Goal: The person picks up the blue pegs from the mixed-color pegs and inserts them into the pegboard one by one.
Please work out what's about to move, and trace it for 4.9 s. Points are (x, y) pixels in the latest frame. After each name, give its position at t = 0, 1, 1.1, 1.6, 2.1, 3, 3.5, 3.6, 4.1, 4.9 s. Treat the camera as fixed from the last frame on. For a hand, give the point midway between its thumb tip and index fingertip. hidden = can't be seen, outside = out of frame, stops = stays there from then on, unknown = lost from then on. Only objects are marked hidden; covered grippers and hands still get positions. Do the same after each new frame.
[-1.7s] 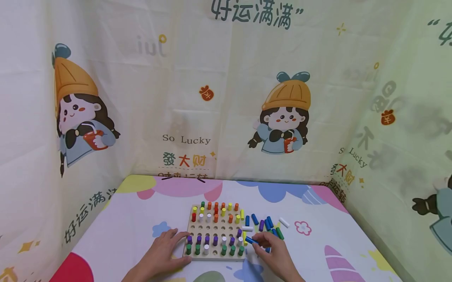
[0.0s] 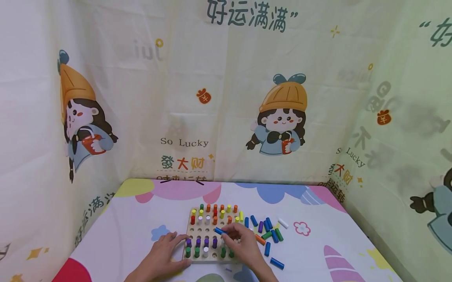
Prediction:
blue peg: (220, 231) (209, 228) (207, 228) (200, 227) (196, 229) (193, 229) stops
right hand: (220, 235) (209, 231) (207, 232) (200, 230) (197, 230) (192, 230) (191, 227) (191, 227) (192, 230) (200, 237)

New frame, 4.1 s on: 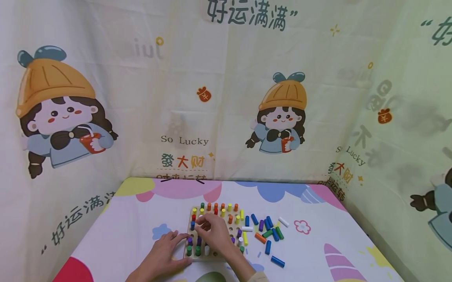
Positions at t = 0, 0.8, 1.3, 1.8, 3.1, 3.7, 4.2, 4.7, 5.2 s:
right hand: (194, 228) (201, 234) (212, 240) (226, 243) (252, 251) (269, 254) (275, 257) (276, 264) (276, 264)

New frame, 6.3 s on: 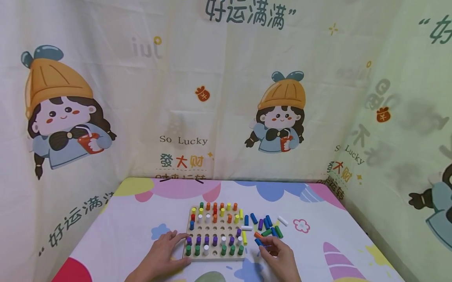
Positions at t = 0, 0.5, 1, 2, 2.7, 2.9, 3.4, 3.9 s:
blue peg: (259, 243) (247, 239) (238, 235) (226, 231) (217, 227) (216, 227) (210, 226) (207, 226)
right hand: (260, 246) (246, 242) (237, 239) (225, 236) (215, 231) (214, 231) (209, 230) (206, 229)

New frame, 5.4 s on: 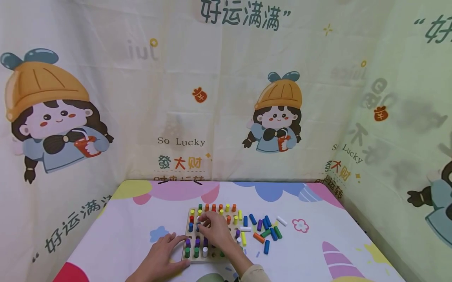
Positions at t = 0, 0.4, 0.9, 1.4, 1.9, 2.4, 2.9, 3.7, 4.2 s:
right hand: (196, 225) (199, 227) (203, 232) (212, 239) (222, 244) (233, 246) (245, 249) (262, 251) (266, 254)

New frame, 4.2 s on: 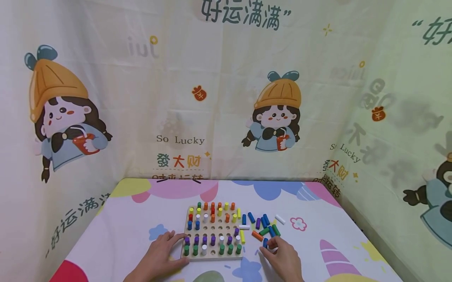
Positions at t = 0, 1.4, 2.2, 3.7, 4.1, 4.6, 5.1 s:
blue peg: (265, 244) (265, 241) (257, 234) (229, 225) (223, 224) (216, 224) (212, 225)
right hand: (264, 252) (266, 250) (259, 240) (230, 230) (224, 229) (217, 228) (212, 229)

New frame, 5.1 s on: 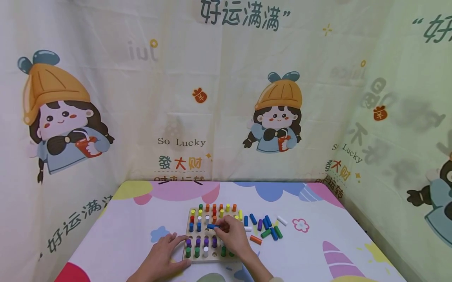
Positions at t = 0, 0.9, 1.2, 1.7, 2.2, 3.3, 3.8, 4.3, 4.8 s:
right hand: (213, 230) (209, 230) (207, 228) (206, 228) (207, 230) (223, 238) (232, 237) (244, 237) (256, 238)

